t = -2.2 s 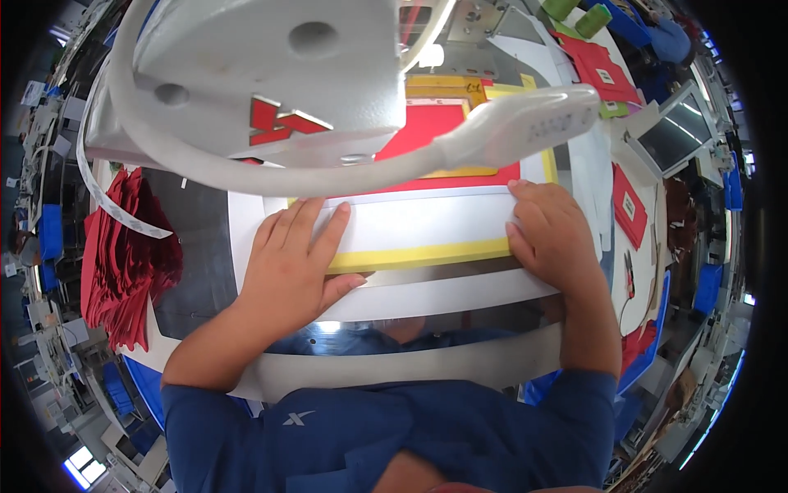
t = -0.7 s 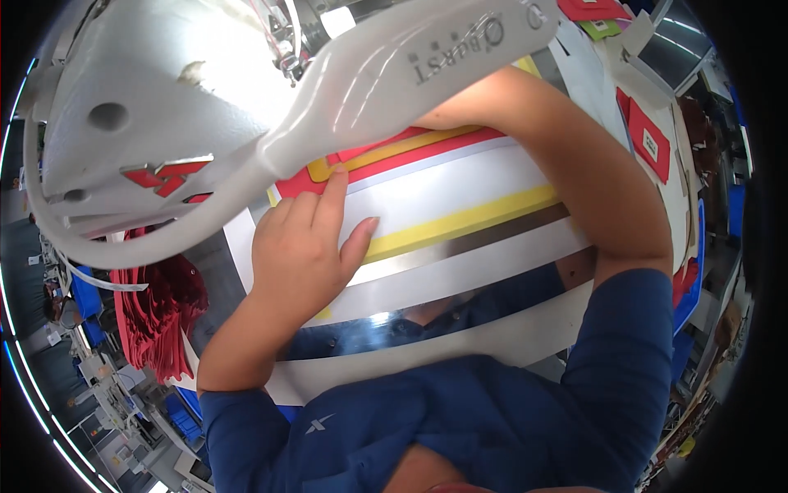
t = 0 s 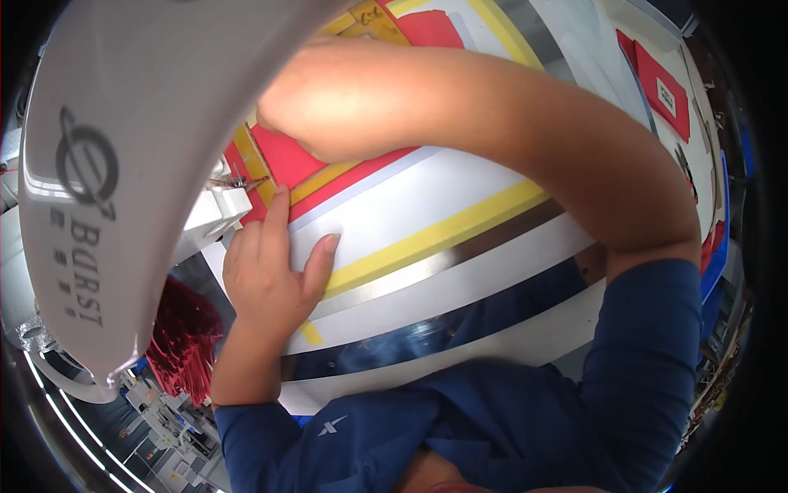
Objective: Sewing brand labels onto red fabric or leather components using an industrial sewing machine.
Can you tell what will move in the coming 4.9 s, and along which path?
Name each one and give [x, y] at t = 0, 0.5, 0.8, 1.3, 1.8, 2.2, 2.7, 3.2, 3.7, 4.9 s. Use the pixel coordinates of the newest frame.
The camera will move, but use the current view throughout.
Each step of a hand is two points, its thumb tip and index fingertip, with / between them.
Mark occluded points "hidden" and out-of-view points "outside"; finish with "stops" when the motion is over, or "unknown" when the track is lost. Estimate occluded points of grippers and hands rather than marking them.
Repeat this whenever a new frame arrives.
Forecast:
red fabric panel with brand label: [295, 158] [298, 155] [300, 159] [310, 157] hidden hidden hidden [339, 163] [323, 178] [318, 146]
left hand: [332, 236]/[284, 189] [336, 234]/[287, 184] [343, 240]/[290, 186] [337, 239]/[292, 187] [309, 237]/[279, 202] [238, 189]/[241, 160] [258, 162]/[263, 134] [273, 205]/[266, 174] [280, 152]/[271, 122] [259, 172]/[250, 143]
right hand: [316, 121]/[309, 119] [283, 123]/[272, 121] [295, 127]/[283, 124] [314, 129]/[290, 130] [326, 162]/[305, 163] [331, 178]/[324, 173] [315, 170]/[307, 134] [359, 187]/[326, 167] [340, 197]/[311, 174] [324, 215]/[299, 170]

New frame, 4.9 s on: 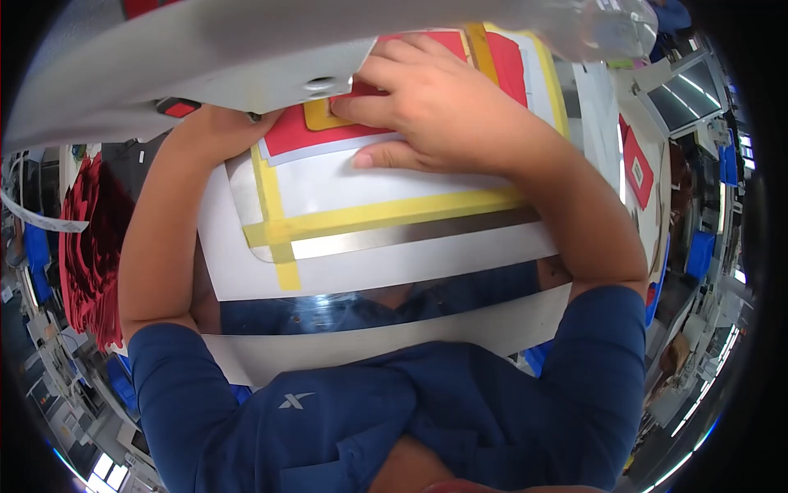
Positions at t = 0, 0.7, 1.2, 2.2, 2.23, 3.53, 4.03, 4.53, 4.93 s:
red fabric panel with brand label: [369, 94] [369, 103] [375, 97] [340, 109] [341, 110] [379, 131] [399, 132] [398, 126] [387, 137]
left hand: [287, 95]/[292, 64] [295, 108]/[304, 85] [300, 91]/[303, 56] [292, 91]/[301, 60] [290, 92]/[300, 61] [279, 175]/[264, 142] [356, 205]/[352, 145] [344, 224]/[346, 143] [345, 224]/[345, 138]
right hand: [360, 152]/[348, 103] [387, 134]/[363, 102] [382, 128]/[355, 100] [382, 118]/[356, 89] [381, 118]/[356, 89] [416, 192]/[398, 160] [489, 136]/[485, 98] [474, 124]/[486, 104] [460, 109]/[468, 98]

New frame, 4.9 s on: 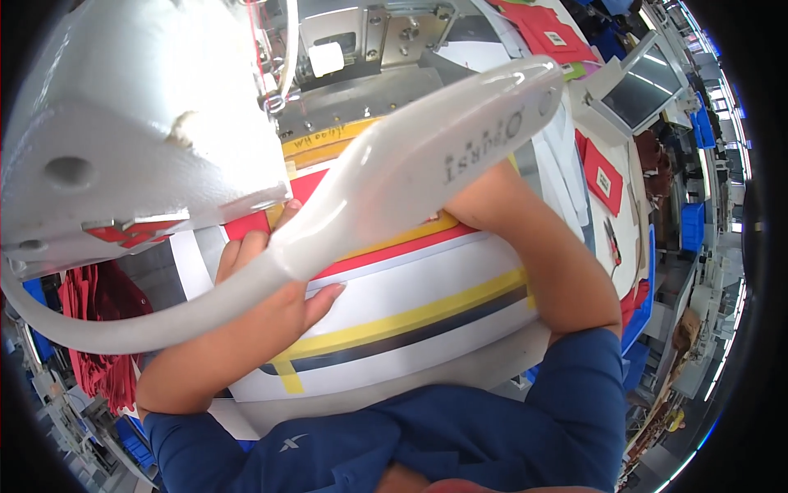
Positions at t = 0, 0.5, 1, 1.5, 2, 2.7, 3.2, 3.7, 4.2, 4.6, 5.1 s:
red fabric panel with brand label: [345, 210] [353, 206] [359, 217] [382, 196] [385, 196] [408, 249] [362, 205] [362, 205] [362, 203] [375, 187] [330, 220]
left hand: [320, 292]/[307, 217] [323, 285]/[308, 217] [332, 287]/[317, 218] [389, 221]/[396, 163] [389, 219]/[398, 158] [383, 225]/[387, 166] [352, 260]/[354, 209] [363, 279]/[337, 204] [355, 280]/[337, 206] [359, 298]/[337, 217] [331, 298]/[305, 223]
right hand: [409, 169]/[415, 157] [413, 151]/[420, 155] [409, 149]/[424, 139] [408, 122]/[419, 134] [407, 129]/[415, 140] [437, 220]/[433, 200] [432, 215]/[438, 213] [433, 197]/[416, 157] [430, 197]/[412, 155] [422, 202]/[410, 163] [399, 207]/[389, 178]

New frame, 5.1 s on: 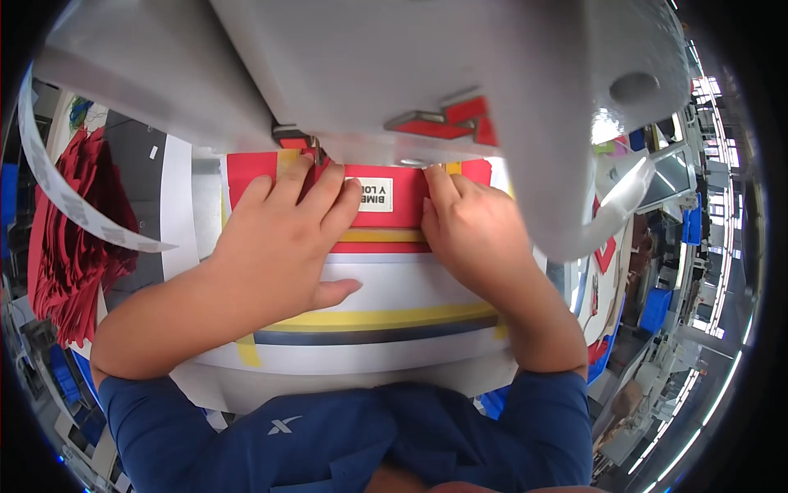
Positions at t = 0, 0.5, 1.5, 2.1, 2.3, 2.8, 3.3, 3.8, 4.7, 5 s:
red fabric panel with brand label: [367, 195] [340, 196] [377, 189] [362, 200] [358, 198] [363, 205] [355, 242] [369, 210] [388, 142] [369, 195]
left hand: [342, 274]/[346, 188] [311, 276]/[313, 189] [353, 214]/[365, 179] [340, 215]/[365, 162] [337, 212]/[364, 161] [314, 222]/[346, 184] [304, 214]/[341, 180] [298, 198]/[330, 163] [303, 139]/[336, 115] [260, 157]/[283, 131]
right hand: [434, 204]/[434, 174] [409, 209]/[409, 176] [382, 276]/[381, 228] [418, 257]/[412, 248] [401, 281]/[392, 263] [396, 280]/[393, 266] [392, 285]/[388, 270] [389, 275]/[388, 261] [385, 244]/[385, 220] [387, 263]/[384, 234]

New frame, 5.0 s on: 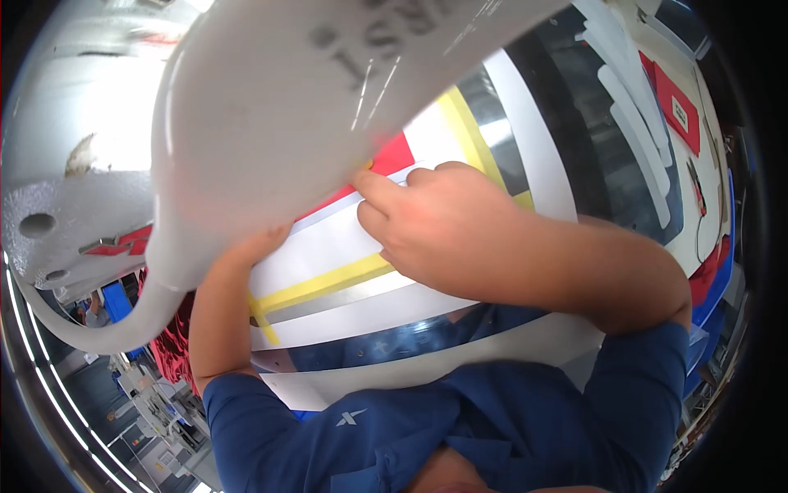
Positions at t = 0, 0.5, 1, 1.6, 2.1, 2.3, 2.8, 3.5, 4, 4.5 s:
red fabric panel with brand label: [345, 187] [382, 107] [382, 107] [382, 107] [383, 103] [349, 104] [197, 301] [158, 363] [234, 443] [274, 411]
left hand: [278, 191]/[286, 158] [211, 195]/[199, 183] [273, 159]/[272, 140] [229, 208]/[230, 204] [288, 122]/[276, 102] [262, 143]/[251, 121] [210, 264]/[197, 263] [171, 299]/[169, 280] [221, 435]/[220, 428] [240, 399]/[244, 396]
right hand: [412, 240]/[394, 212] [416, 264]/[388, 240] [405, 275]/[393, 258] [420, 266]/[405, 256] [418, 261]/[409, 255] [413, 264]/[407, 257] [425, 259]/[416, 253] [420, 258]/[414, 244] [439, 224]/[415, 206] [450, 233]/[427, 212]

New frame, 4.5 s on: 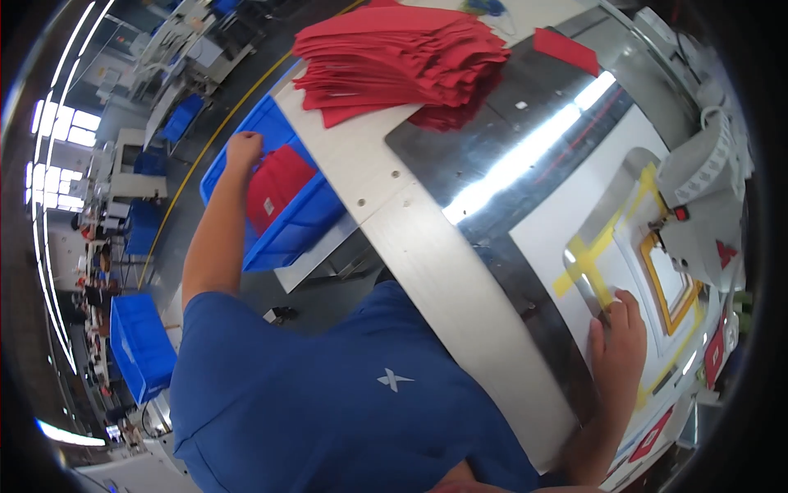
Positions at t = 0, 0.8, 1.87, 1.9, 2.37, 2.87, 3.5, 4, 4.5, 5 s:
white backing strip: hidden [630, 421] [629, 281] [629, 282] [646, 303] [633, 287] hidden hidden hidden hidden
left hand: [259, 136]/[261, 140] [593, 326]/[616, 328] [565, 350]/[613, 326] [565, 350]/[614, 324] [572, 340]/[624, 311] [567, 330]/[618, 294] [577, 335]/[625, 300] [585, 346]/[630, 308] [587, 342]/[633, 304] [510, 179]/[540, 138]
right hand: [600, 326]/[613, 308] [659, 400]/[659, 404] [632, 314]/[637, 306] [633, 313]/[639, 306] [666, 316]/[665, 316] [628, 323]/[641, 305] [618, 322]/[636, 307] [662, 323]/[676, 306] [649, 312]/[662, 297] [634, 284]/[641, 276]

